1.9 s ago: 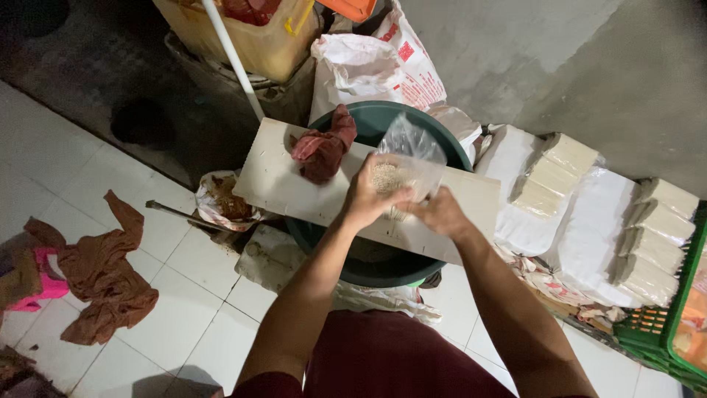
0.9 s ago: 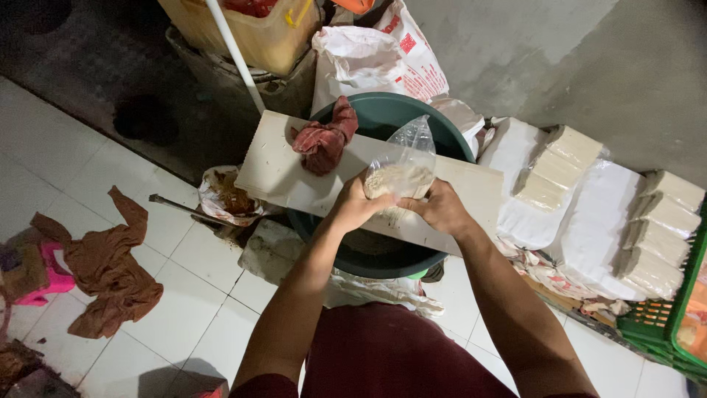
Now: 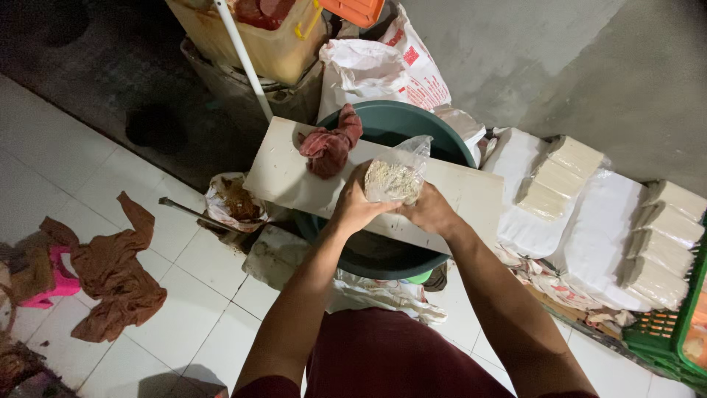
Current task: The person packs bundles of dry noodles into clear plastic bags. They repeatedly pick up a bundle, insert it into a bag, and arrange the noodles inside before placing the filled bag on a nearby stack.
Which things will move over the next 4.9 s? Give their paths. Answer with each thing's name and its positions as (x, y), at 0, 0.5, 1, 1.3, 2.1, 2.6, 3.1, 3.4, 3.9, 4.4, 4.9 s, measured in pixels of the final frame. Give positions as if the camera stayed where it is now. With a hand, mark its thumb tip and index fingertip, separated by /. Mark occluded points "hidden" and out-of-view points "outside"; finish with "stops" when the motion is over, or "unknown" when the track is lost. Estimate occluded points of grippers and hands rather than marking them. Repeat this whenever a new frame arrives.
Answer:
clear plastic bag: (402, 166) (401, 164) (408, 167) (408, 160) (406, 156) (405, 150) (400, 157) (398, 162) (395, 155) (393, 150) (393, 144)
left hand: (399, 204)/(378, 158) (398, 202)/(383, 169) (402, 201)/(385, 163) (405, 201)/(386, 166) (396, 192)/(390, 169) (402, 197)/(387, 163) (394, 200)/(385, 173) (398, 208)/(387, 180) (392, 198)/(382, 175) (391, 192)/(386, 174) (396, 200)/(382, 171)
right hand: (390, 208)/(393, 180) (394, 203)/(397, 184) (395, 206)/(397, 186) (397, 203)/(407, 175) (398, 198)/(404, 177) (401, 194)/(406, 172) (396, 203)/(396, 179) (395, 205)/(396, 177) (398, 205)/(395, 181) (397, 199)/(404, 172) (396, 195)/(399, 170)

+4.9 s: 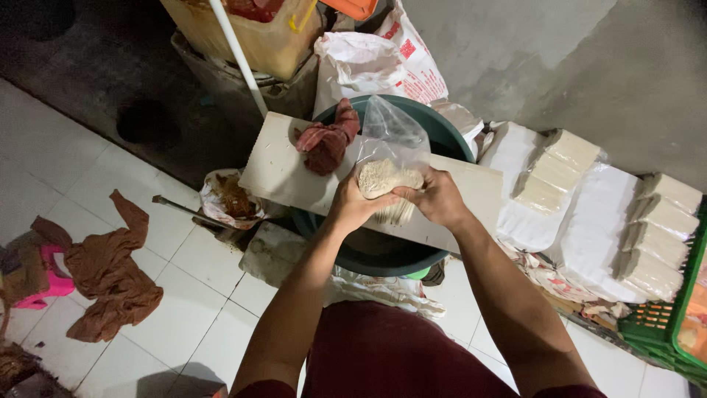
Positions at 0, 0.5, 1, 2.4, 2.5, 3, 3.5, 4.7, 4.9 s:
bundle of dry noodles: (390, 186) (389, 187) (387, 181) (387, 180) (389, 191) (405, 286) (410, 192) (390, 181) (389, 177)
clear plastic bag: (392, 138) (395, 135) (399, 134) (398, 138) (392, 135) (400, 216) (421, 126) (395, 119) (398, 121)
left hand: (395, 196)/(381, 165) (397, 196)/(377, 161) (390, 190)/(379, 163) (386, 191)/(381, 173) (388, 188)/(385, 173) (403, 276)/(397, 295) (409, 201)/(400, 173) (388, 190)/(382, 166) (387, 186)/(382, 161)
right hand: (396, 190)/(398, 165) (394, 197)/(394, 180) (400, 191)/(404, 171) (395, 189)/(396, 173) (401, 185)/(399, 177) (428, 267)/(422, 280) (417, 195)/(422, 172) (395, 186)/(396, 169) (397, 184)/(400, 160)

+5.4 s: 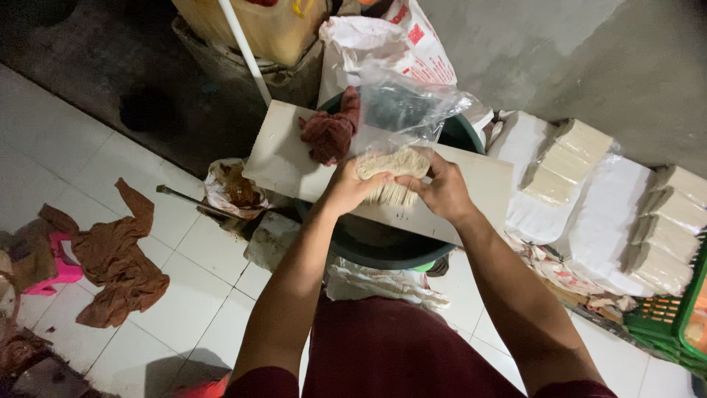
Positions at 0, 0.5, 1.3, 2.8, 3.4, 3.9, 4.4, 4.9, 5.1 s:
clear plastic bag: (402, 113) (405, 117) (402, 129) (412, 125) (421, 133) (429, 140) (421, 125) (413, 113) (418, 103)
left hand: (390, 176)/(389, 158) (393, 189)/(385, 163) (395, 189)/(396, 174) (399, 189)/(390, 165) (404, 187)/(394, 161) (400, 190)/(398, 163) (395, 180)/(388, 163) (393, 188)/(383, 160) (403, 183)/(394, 158)
right hand: (399, 181)/(408, 156) (400, 182)/(407, 162) (402, 189)/(404, 168) (405, 188)/(403, 166) (404, 187)/(410, 166) (409, 187)/(406, 171) (394, 188)/(399, 151) (392, 183)/(395, 163) (402, 180)/(400, 160)

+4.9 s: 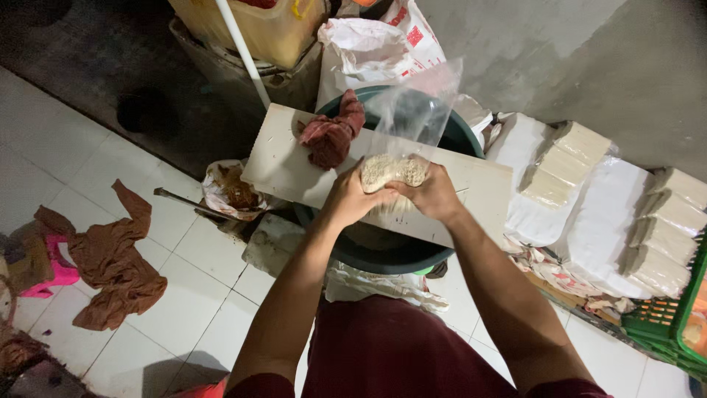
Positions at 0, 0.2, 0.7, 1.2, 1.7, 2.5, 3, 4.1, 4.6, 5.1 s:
bundle of dry noodles: (394, 179) (401, 174) (451, 146) (416, 181) (409, 209) (405, 177) (419, 155) (490, 167) (400, 216) (395, 171)
clear plastic bag: (412, 116) (417, 107) (497, 96) (480, 165) (461, 215) (428, 114) (456, 77) (569, 192) (419, 256) (427, 123)
left hand: (392, 192)/(382, 164) (402, 187)/(393, 162) (450, 152)/(442, 130) (404, 188)/(405, 163) (397, 195)/(397, 175) (406, 183)/(394, 161) (417, 162)/(405, 133) (491, 172)/(494, 152) (401, 221)/(404, 196) (394, 172)/(387, 144)
right hand: (392, 186)/(393, 167) (401, 184)/(399, 164) (446, 152)/(452, 135) (425, 194)/(424, 174) (409, 221)/(409, 205) (403, 183)/(407, 161) (424, 167)/(422, 146) (488, 191)/(486, 175) (403, 245)/(407, 220) (403, 178)/(408, 160)

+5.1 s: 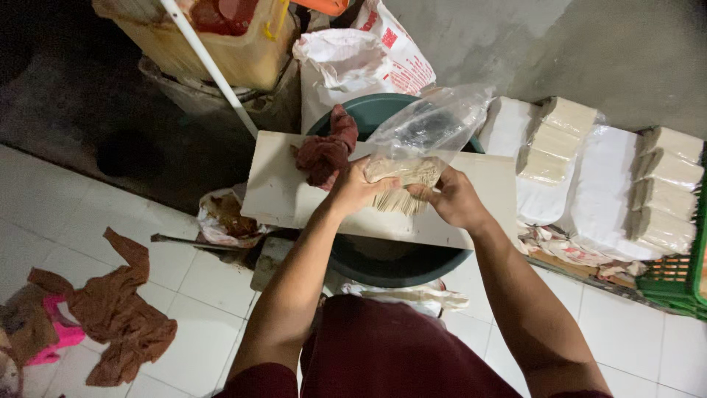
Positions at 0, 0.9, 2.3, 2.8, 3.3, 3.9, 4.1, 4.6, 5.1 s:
bundle of dry noodles: (401, 182) (392, 180) (402, 192) (401, 184) (401, 186) (418, 163) (420, 157) (415, 200) (407, 217)
clear plastic bag: (425, 128) (408, 119) (424, 122) (422, 119) (418, 118) (468, 86) (452, 103) (460, 187) (423, 119)
left hand: (400, 183)/(387, 156) (391, 181)/(383, 167) (405, 196)/(389, 170) (401, 186)/(388, 160) (404, 192)/(391, 171) (417, 176)/(411, 147) (424, 162)/(416, 142) (403, 206)/(399, 190) (402, 198)/(403, 189)
right hand: (411, 189)/(412, 169) (397, 187)/(403, 153) (404, 197)/(406, 175) (399, 187)/(405, 168) (400, 192)/(405, 174) (420, 177)/(433, 147) (417, 162)/(424, 141) (415, 210)/(421, 192) (414, 185)/(416, 180)

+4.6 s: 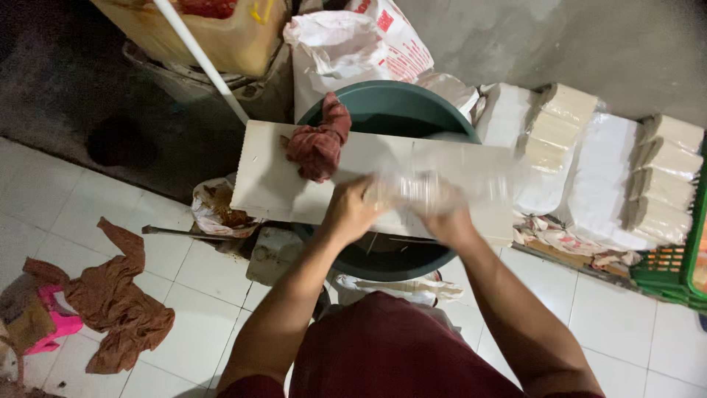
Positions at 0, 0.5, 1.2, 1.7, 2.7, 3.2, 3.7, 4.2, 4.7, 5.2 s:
bundle of dry noodles: (407, 193) (398, 211) (409, 265) (407, 168) (403, 174) (397, 179) (390, 178) (388, 179) (384, 174) (396, 118)
clear plastic bag: (453, 180) (415, 110) (414, 174) (434, 117) (432, 119) (413, 120) (403, 121) (391, 129) (382, 145) (411, 116)
left hand: (394, 200)/(391, 184) (392, 192)/(395, 183) (400, 242)/(406, 240) (398, 176)/(389, 152) (399, 177)/(394, 155) (400, 186)/(388, 160) (392, 185)/(384, 161) (388, 184)/(377, 156) (376, 181)/(366, 159) (388, 132)/(383, 120)
right hand: (406, 203)/(413, 185) (406, 179)/(408, 173) (417, 244)/(426, 215) (408, 175)/(405, 155) (402, 184)/(409, 159) (398, 184)/(401, 169) (393, 185)/(397, 159) (393, 187)/(397, 164) (388, 188)/(386, 172) (407, 130)/(409, 103)

